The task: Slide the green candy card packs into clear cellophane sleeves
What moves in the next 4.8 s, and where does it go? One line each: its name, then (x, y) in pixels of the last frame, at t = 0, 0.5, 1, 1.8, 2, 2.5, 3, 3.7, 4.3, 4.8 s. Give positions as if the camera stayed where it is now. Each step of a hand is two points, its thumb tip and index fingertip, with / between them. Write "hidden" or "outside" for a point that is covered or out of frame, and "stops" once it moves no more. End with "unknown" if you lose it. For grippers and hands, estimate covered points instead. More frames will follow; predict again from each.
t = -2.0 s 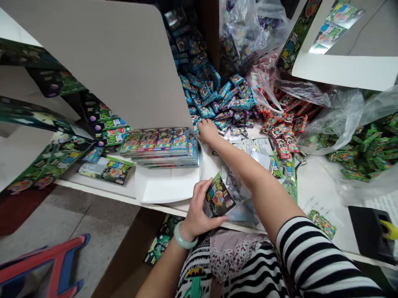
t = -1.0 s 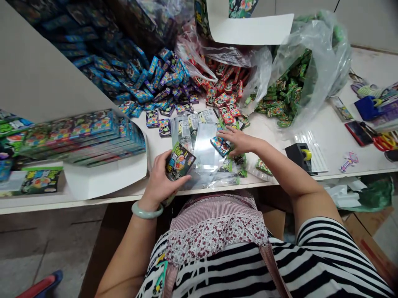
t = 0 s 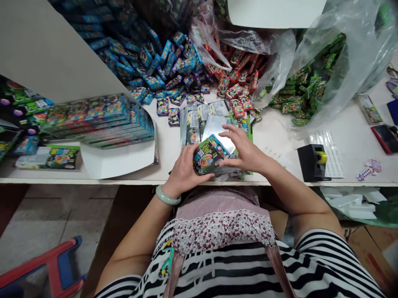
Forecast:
green candy card pack in clear sleeve: (208, 157) (215, 175) (211, 175) (207, 176) (206, 177) (212, 173) (213, 169) (214, 173) (210, 172) (72, 129)
left hand: (214, 174)/(202, 143) (211, 164)/(197, 147) (203, 163)/(199, 151) (200, 154)/(196, 156) (195, 161)/(197, 163) (204, 158)/(203, 154) (204, 155)/(199, 149) (208, 154)/(207, 154) (210, 155)/(201, 151) (65, 157)/(49, 138)
right hand: (219, 167)/(214, 141) (218, 160)/(213, 155) (220, 157)/(220, 151) (207, 155)/(215, 154) (210, 163)/(215, 160) (220, 157)/(215, 154) (280, 154)/(279, 155) (212, 150)/(214, 150) (208, 150)/(208, 146) (218, 137)/(220, 137)

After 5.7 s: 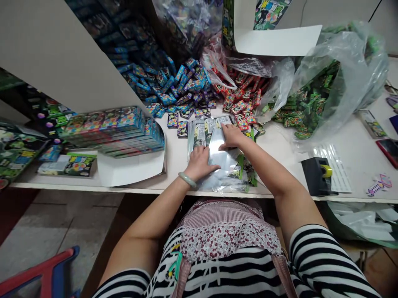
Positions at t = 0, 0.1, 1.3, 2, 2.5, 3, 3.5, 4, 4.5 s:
green candy card pack in clear sleeve: (199, 139) (200, 140) (208, 162) (207, 162) (207, 155) (203, 152) (205, 156) (218, 174) (219, 179)
left hand: (220, 166)/(211, 150) (221, 167)/(213, 150) (204, 155)/(207, 153) (198, 158)/(202, 157) (196, 156)/(201, 147) (192, 154)/(193, 149) (204, 159)/(204, 155) (202, 160)/(199, 148) (212, 171)/(207, 152)
right hand: (220, 150)/(222, 124) (220, 150)/(222, 124) (220, 146)/(217, 137) (215, 160)/(212, 153) (212, 151)/(207, 152) (212, 153)/(224, 125) (214, 165)/(218, 161) (224, 185)/(229, 184) (232, 167)/(234, 154)

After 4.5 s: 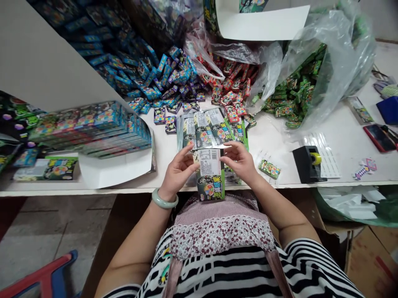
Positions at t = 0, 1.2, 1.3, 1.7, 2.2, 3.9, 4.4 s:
green candy card pack in clear sleeve: (210, 173) (202, 188) (201, 188) (207, 186) (211, 180) (211, 181) (188, 151)
left hand: (200, 165)/(195, 146) (194, 166)/(192, 169) (193, 171)/(192, 171) (199, 169)/(199, 166) (203, 161)/(198, 157) (206, 163)/(208, 156) (169, 145)/(161, 136)
right hand: (220, 159)/(223, 146) (207, 164)/(212, 165) (208, 169)/(211, 168) (213, 165)/(212, 167) (274, 154)/(272, 153) (211, 153)/(213, 148) (276, 114)/(292, 106)

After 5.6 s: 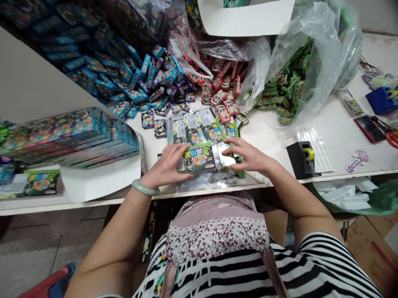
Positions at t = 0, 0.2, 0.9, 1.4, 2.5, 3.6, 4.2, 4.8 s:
green candy card pack in clear sleeve: (196, 159) (196, 159) (197, 162) (195, 159) (198, 163) (193, 161) (162, 169) (162, 169)
small green candy box: (226, 155) (230, 152) (223, 145) (223, 151) hidden hidden hidden hidden
small red candy box: hidden hidden hidden hidden hidden (219, 112) (208, 152) (198, 154)
left hand: (192, 174)/(191, 145) (191, 176)/(188, 145) (194, 179)/(190, 147) (195, 177)/(187, 146) (195, 181)/(189, 151) (193, 173)/(186, 149) (199, 154)/(200, 147) (193, 159)/(191, 155)
right hand: (228, 167)/(222, 156) (232, 164)/(226, 153) (222, 160)/(218, 146) (221, 165)/(218, 153) (212, 172)/(206, 148) (218, 116)/(222, 110) (213, 145)/(209, 143) (209, 148)/(208, 142)

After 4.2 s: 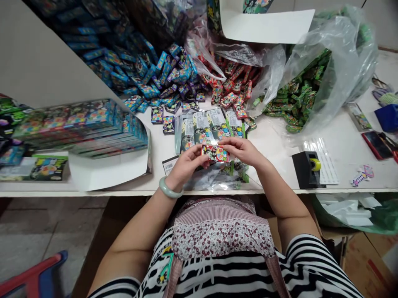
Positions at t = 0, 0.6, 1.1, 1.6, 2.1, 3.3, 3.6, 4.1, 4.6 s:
green candy card pack in clear sleeve: (171, 166) (171, 166) (171, 166) (171, 166) (196, 160) (192, 166) (178, 170) (162, 161) (188, 163)
small red candy box: (216, 153) (206, 154) (203, 155) (200, 152) (228, 146) hidden hidden hidden hidden
small purple candy box: (169, 125) (169, 125) (169, 125) (169, 125) (169, 125) (169, 125) (169, 125) (165, 115) (210, 157)
left hand: (208, 155)/(208, 148) (201, 159)/(198, 155) (201, 159)/(196, 156) (202, 158)/(198, 155) (204, 173)/(196, 146) (203, 181)/(197, 151) (191, 188)/(178, 152) (179, 177)/(163, 151) (196, 178)/(187, 151)
right hand: (222, 147)/(218, 145) (218, 149)/(216, 144) (214, 148)/(216, 149) (200, 167)/(207, 133) (227, 158)/(225, 146) (211, 172)/(202, 159) (176, 137)/(170, 131) (169, 125)/(163, 112) (219, 169)/(205, 162)

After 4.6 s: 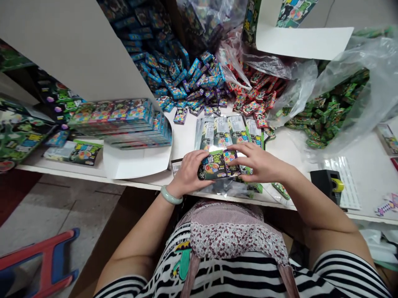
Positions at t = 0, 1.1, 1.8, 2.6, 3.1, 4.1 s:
green candy card pack in clear sleeve: (211, 166) (181, 171) (185, 161) (211, 161) (219, 167) (220, 190)
small purple candy box: (231, 162) (184, 168) (187, 159) hidden hidden hidden
small blue candy box: hidden hidden (229, 139) (243, 148) (232, 159) hidden
left hand: (214, 181)/(210, 154) (177, 190)/(179, 157) (190, 173)/(181, 149) (215, 178)/(209, 152) (223, 183)/(216, 155) (211, 174)/(211, 171)
right hand: (239, 176)/(227, 167) (156, 109)/(153, 105) (230, 137)/(230, 130) (241, 161)/(240, 143) (230, 182)/(230, 155) (232, 174)/(232, 172)

